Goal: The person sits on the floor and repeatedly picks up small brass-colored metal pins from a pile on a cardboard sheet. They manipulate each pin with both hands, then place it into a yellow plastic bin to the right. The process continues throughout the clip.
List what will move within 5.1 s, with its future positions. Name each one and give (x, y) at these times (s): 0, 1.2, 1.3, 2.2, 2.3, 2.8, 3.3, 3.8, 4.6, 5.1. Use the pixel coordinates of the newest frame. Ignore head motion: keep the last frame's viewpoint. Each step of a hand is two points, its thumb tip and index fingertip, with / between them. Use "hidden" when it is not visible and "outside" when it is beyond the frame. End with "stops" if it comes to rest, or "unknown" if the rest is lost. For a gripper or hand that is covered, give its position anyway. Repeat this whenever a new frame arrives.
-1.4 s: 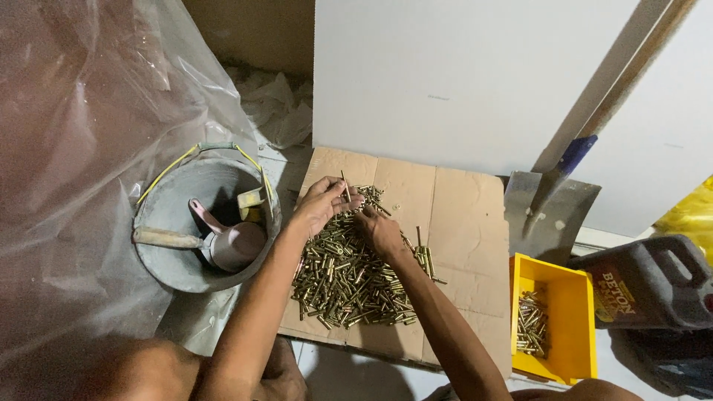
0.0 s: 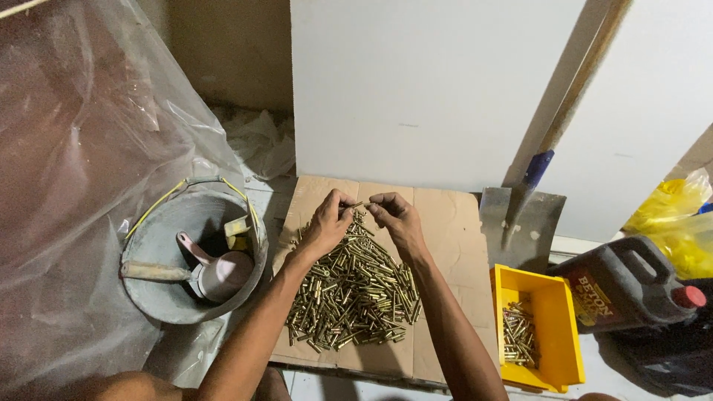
brass-colored metal pin: (358, 204) (356, 209) (356, 210) (359, 205) (354, 202) (342, 205) (347, 201) (354, 198) (362, 207) (362, 203)
left hand: (349, 213)/(349, 206) (352, 219)/(360, 197) (349, 220)/(360, 193) (366, 205)/(363, 206) (360, 203)/(357, 204) (351, 205)/(347, 203) (350, 201)/(347, 200) (355, 198)/(354, 199) (361, 205)/(361, 207) (369, 204)/(368, 203)
right hand: (370, 207)/(373, 199) (364, 210)/(366, 201) (363, 211)/(365, 203) (382, 204)/(374, 202) (379, 210)/(375, 207) (369, 244)/(366, 235) (372, 202)/(377, 204) (371, 203)/(373, 201) (368, 210)/(372, 201) (376, 206)/(378, 198)

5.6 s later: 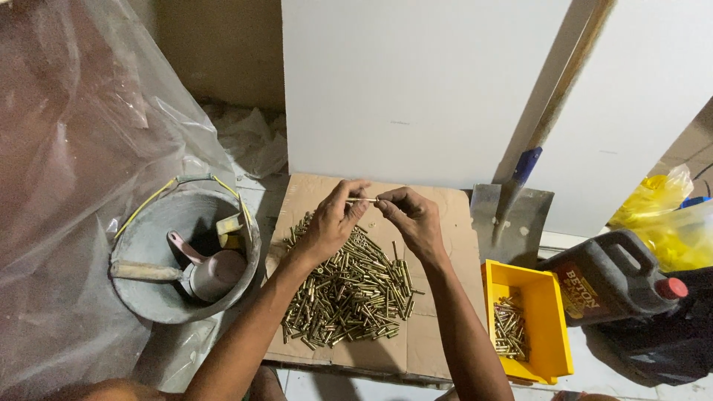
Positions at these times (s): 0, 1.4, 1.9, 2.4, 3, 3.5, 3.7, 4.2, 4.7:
left hand: (366, 202)/(367, 187) (372, 213)/(370, 200) (372, 205)/(366, 204) (366, 209)/(369, 206) (356, 199)/(360, 202) (351, 199)/(358, 205) (352, 200)/(358, 204) stops
right hand: (377, 203)/(378, 198) (387, 206)/(386, 206) (386, 203)/(387, 204) (379, 206)/(382, 207) (364, 239)/(356, 233) (367, 244)/(362, 239) (370, 243)/(367, 237) (370, 227)/(370, 223) (381, 190)/(376, 184)

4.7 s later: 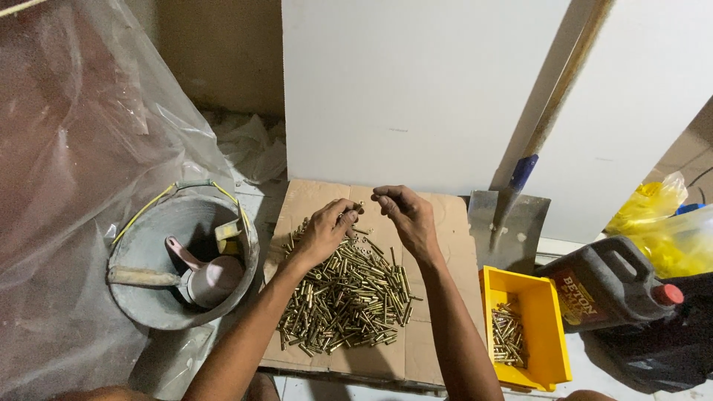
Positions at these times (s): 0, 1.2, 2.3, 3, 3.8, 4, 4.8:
brass-colored metal pin: (355, 208) (365, 209) (364, 210) (364, 207) (362, 207) (364, 208) (378, 210)
small metal nut: (374, 197) (375, 209) (380, 210) (379, 207) (378, 207) (381, 209) (391, 210)
left hand: (352, 212)/(356, 216) (357, 212)/(362, 212) (362, 213)/(357, 209) (360, 209)/(357, 205) (358, 208)/(354, 204) (363, 211)/(359, 205) (372, 212)/(368, 208)
right hand: (379, 198)/(374, 191) (377, 214)/(376, 207) (383, 208)/(380, 214) (383, 209)/(381, 202) (381, 213)/(381, 208) (382, 213)/(383, 208) (391, 212)/(391, 207)

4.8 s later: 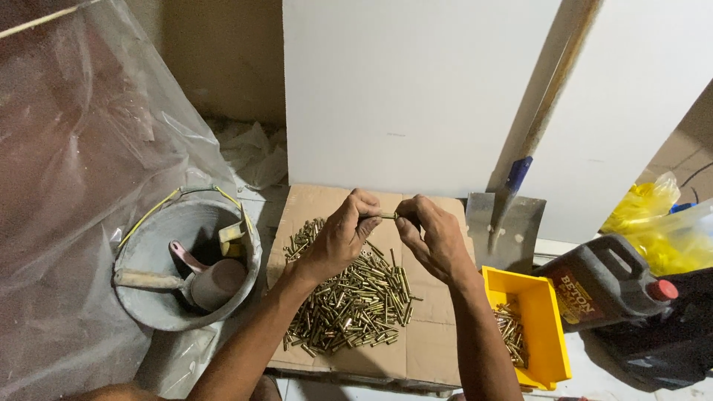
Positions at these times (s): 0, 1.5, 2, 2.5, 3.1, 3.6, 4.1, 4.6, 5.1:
brass-colored metal pin: (383, 216) (386, 209) (389, 207) (389, 208) (397, 214) (398, 217) (397, 219) (403, 208) (401, 208)
small metal nut: (397, 216) (403, 209) (405, 208) (409, 209) (411, 216) (409, 217) (408, 219) (430, 210) (425, 209)
left hand: (378, 218)/(374, 214) (385, 213)/(383, 206) (385, 212)/(386, 206) (377, 209)/(377, 205) (388, 217)/(387, 208) (395, 220)/(394, 215) (394, 223)/(386, 218) (389, 212)/(388, 202) (385, 211)/(385, 202)
right hand: (396, 218)/(396, 213) (404, 211)/(406, 204) (404, 212)/(407, 201) (409, 212)/(411, 204) (409, 218)/(412, 210) (409, 221)/(409, 211) (411, 219)/(409, 214) (436, 213)/(430, 203) (430, 211)/(424, 207)

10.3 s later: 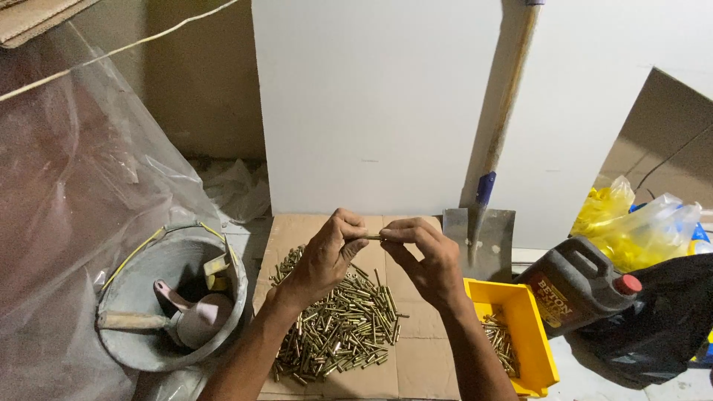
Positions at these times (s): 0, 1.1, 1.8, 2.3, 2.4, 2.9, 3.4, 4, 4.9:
brass-colored metal pin: (372, 237) (367, 229) (379, 228) (439, 200) (450, 207) hidden hidden hidden hidden
small metal nut: (382, 237) (383, 230) (395, 229) hidden hidden hidden hidden hidden hidden
left hand: (366, 241)/(363, 236) (368, 227)/(366, 224) (377, 235)/(373, 218) (339, 229)/(341, 223) (318, 251)/(318, 246) (282, 301)/(279, 285) (295, 300)/(294, 294) (315, 302)/(314, 293) (321, 296)/(321, 292)
right hand: (383, 243)/(382, 233) (386, 235)/(380, 227) (399, 231)/(399, 225) (452, 200)/(457, 197) (461, 203)/(463, 199) (458, 214)/(459, 212) (347, 279)/(345, 271) (339, 289)/(337, 277) (353, 291)/(348, 286)

